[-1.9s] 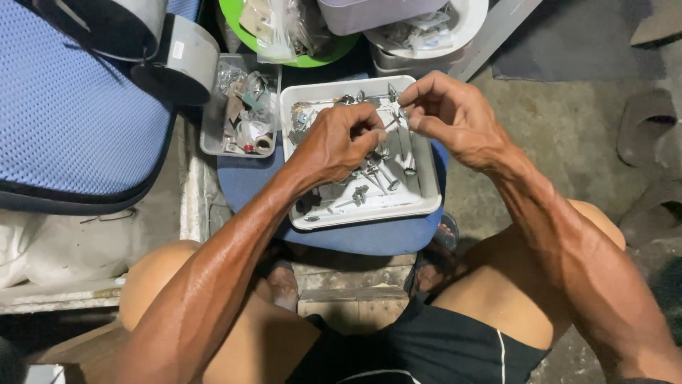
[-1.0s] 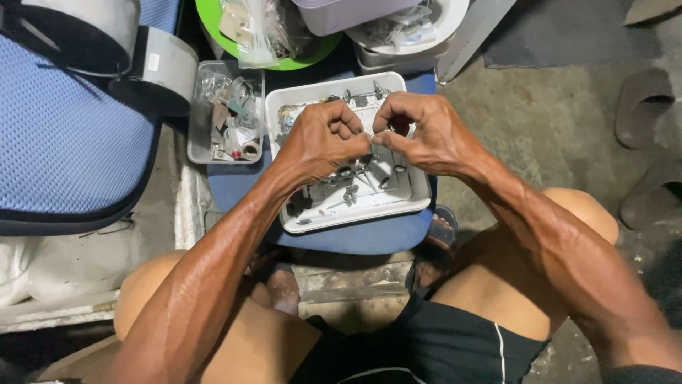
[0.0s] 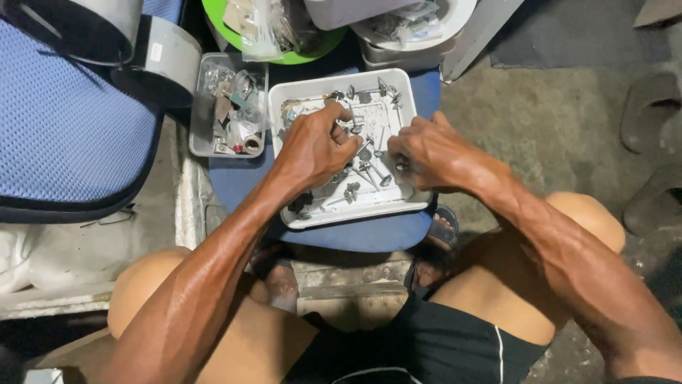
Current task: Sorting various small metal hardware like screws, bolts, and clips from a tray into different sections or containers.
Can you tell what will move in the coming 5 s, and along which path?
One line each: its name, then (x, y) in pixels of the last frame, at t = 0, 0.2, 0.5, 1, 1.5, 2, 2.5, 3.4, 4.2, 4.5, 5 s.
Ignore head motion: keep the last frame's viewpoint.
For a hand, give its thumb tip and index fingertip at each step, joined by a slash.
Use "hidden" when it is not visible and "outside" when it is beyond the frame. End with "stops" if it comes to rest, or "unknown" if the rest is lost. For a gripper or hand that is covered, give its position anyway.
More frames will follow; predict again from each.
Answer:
metal roofing nail: (401, 163) (405, 158) (398, 124) (377, 148) (381, 124) hidden hidden hidden hidden hidden hidden
metal roofing nail: (382, 176) (382, 176) (382, 176) (382, 176) (382, 176) (380, 178) (389, 133) (378, 121) hidden hidden hidden
metal roofing nail: hidden hidden hidden hidden hidden (363, 160) hidden hidden (364, 163) (368, 145) (378, 114)
left hand: (352, 142)/(350, 123) (355, 146)/(357, 131) (377, 137)/(388, 137) (370, 151)/(374, 156) (374, 131)/(365, 124) (345, 120)/(344, 120) (373, 131)/(378, 131) (373, 122)/(368, 124) (348, 150)/(345, 146) (351, 148)/(345, 144) (364, 118)/(365, 122)
right hand: (409, 180)/(400, 166) (404, 173)/(400, 165) (404, 124)/(400, 111) (384, 148)/(380, 140) (395, 121)/(390, 120) (390, 187)/(380, 175) (401, 143)/(403, 131) (384, 117)/(387, 116) (370, 173)/(367, 165) (378, 140)/(368, 128) (390, 113)/(389, 106)

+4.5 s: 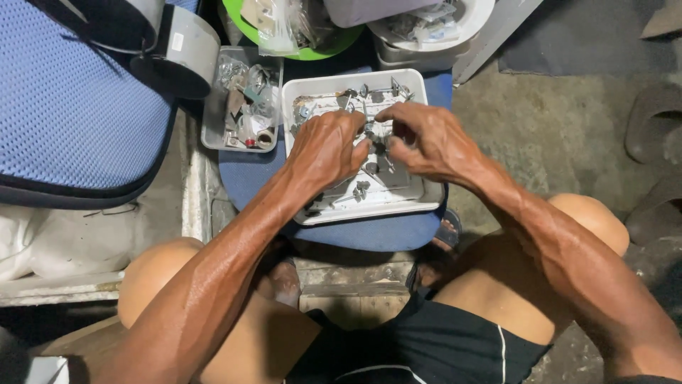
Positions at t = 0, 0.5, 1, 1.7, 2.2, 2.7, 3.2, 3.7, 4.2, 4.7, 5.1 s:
metal roofing nail: (380, 142) (395, 109) (387, 113) hidden hidden hidden hidden hidden hidden hidden hidden
metal roofing nail: hidden hidden hidden (369, 167) (365, 166) (378, 138) (382, 118) hidden hidden hidden hidden
left hand: (363, 144)/(357, 140) (381, 113)/(381, 118) (375, 117)/(383, 115) (360, 123)/(355, 114) (356, 123)/(353, 124) (367, 133)/(374, 141) (370, 113)/(362, 110) (358, 123)/(354, 119) (358, 116)/(365, 94) (378, 128)/(380, 113) (363, 112)/(372, 114)
right hand: (392, 136)/(381, 125) (408, 109)/(407, 102) (394, 113)/(394, 107) (383, 155)/(384, 143) (367, 172)/(362, 165) (383, 140)/(382, 133) (398, 119)/(401, 119) (411, 108)/(415, 91) (388, 122)/(396, 118) (401, 108)/(401, 102) (407, 104)/(403, 97)

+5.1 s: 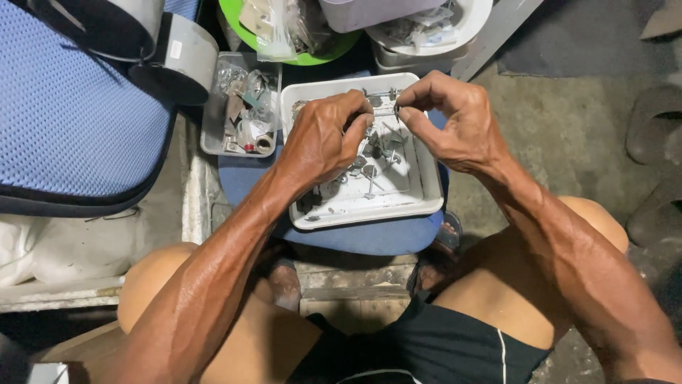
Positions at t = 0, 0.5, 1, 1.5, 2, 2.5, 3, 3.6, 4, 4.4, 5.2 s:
metal roofing nail: (388, 112) (379, 126) (386, 112) (386, 105) (387, 128) hidden hidden hidden hidden hidden hidden
metal roofing nail: hidden hidden hidden hidden hidden (359, 161) (383, 120) (386, 128) (386, 125) hidden hidden
metal roofing nail: hidden hidden hidden hidden hidden hidden hidden hidden hidden (371, 117) (382, 109)
left hand: (362, 116)/(371, 119) (363, 123)/(374, 130) (371, 115)/(373, 124) (372, 111)/(380, 111) (371, 133)/(363, 134) (357, 178)/(357, 168) (377, 127)/(374, 113) (374, 134)/(376, 127) (373, 124)/(367, 125) (340, 121)/(341, 122) (368, 121)/(371, 128)
right hand: (405, 108)/(401, 101) (390, 121)/(390, 114) (398, 111)/(399, 105) (396, 103)/(391, 100) (399, 125)/(393, 120) (398, 140)/(394, 133) (394, 122)/(390, 122) (390, 129)/(387, 131) (389, 134)/(399, 120) (379, 124)/(376, 122) (400, 112)/(395, 101)

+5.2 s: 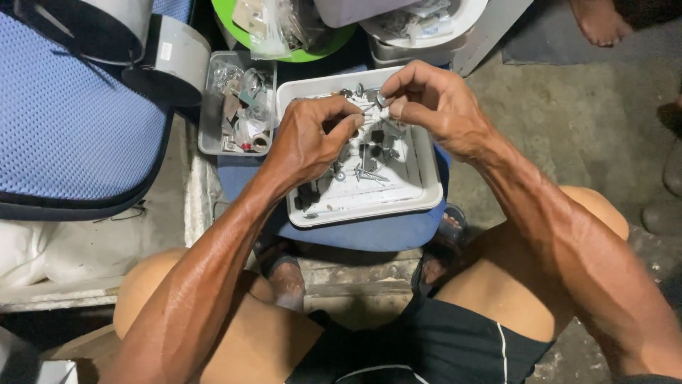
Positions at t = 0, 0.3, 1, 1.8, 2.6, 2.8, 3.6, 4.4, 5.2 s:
metal roofing nail: hidden hidden hidden (351, 132) (368, 127) (361, 113) hidden hidden hidden
metal roofing nail: hidden hidden hidden hidden hidden hidden (352, 121) (368, 106) (368, 102)
left hand: (359, 118)/(363, 124) (361, 124)/(366, 131) (363, 114)/(361, 115) (331, 110)/(341, 96) (356, 125)/(366, 131) (355, 116)/(365, 122) (349, 127)/(352, 125) (360, 110)/(358, 106) (354, 109)/(347, 104)
right hand: (390, 107)/(385, 96) (383, 120)/(383, 109) (379, 108)/(385, 110) (360, 133)/(357, 128) (375, 131)/(373, 117) (374, 114)/(367, 106) (394, 131)/(390, 123) (376, 112)/(377, 103) (382, 100)/(386, 98)

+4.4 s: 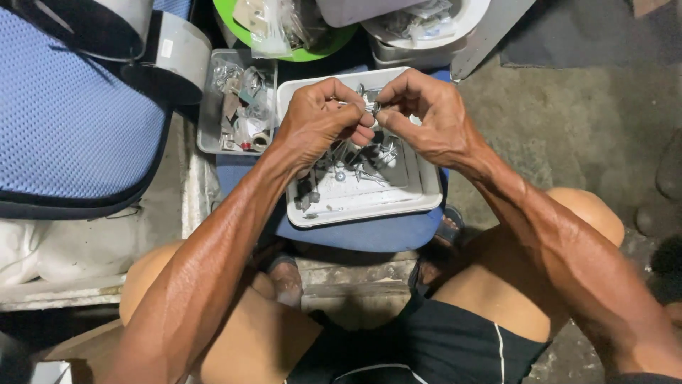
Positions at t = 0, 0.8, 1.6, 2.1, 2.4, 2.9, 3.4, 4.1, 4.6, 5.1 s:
metal roofing nail: hidden hidden (345, 100) (346, 94) (356, 104) (358, 96) (360, 113) (366, 110) hidden hidden
left hand: (364, 111)/(362, 107) (358, 111)/(352, 106) (331, 91)/(335, 103) (344, 102)/(342, 108) (351, 100)/(349, 104) (348, 116)/(352, 118) (345, 115)/(350, 124) (366, 107)/(361, 110) (330, 107)/(331, 112) (343, 113)/(343, 109)
right hand: (380, 114)/(382, 105) (386, 102)/(390, 99) (358, 104)/(347, 93) (353, 81)/(354, 83) (366, 88)/(368, 91) (371, 87)/(371, 86) (362, 111)/(370, 105) (368, 107)/(372, 100) (375, 117)/(377, 125) (364, 110)/(365, 110)

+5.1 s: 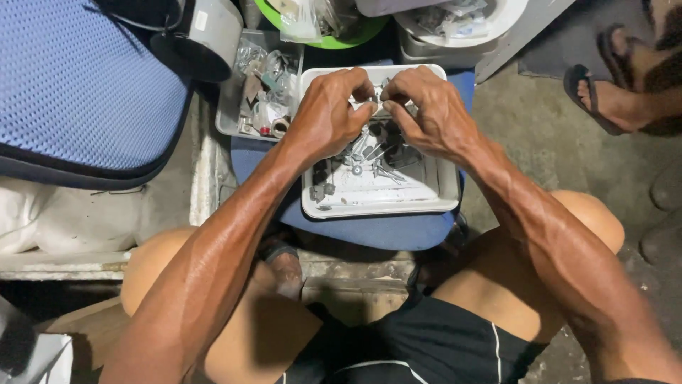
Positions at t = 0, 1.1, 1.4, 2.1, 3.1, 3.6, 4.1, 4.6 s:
metal roofing nail: (378, 102) (415, 106) (420, 86) hidden hidden hidden hidden hidden
left hand: (370, 104)/(370, 99) (370, 120)/(367, 120) (344, 122)/(341, 124) (355, 116)/(353, 109) (389, 97)/(385, 99) (389, 80)/(383, 64) (394, 96)/(389, 90) (406, 89)/(390, 87)
right hand: (392, 102)/(393, 102) (418, 109)/(419, 105) (432, 86)/(430, 91) (388, 101)/(384, 96) (402, 97)/(406, 103) (417, 77)/(421, 88) (410, 88)/(415, 97) (405, 96)/(396, 75)

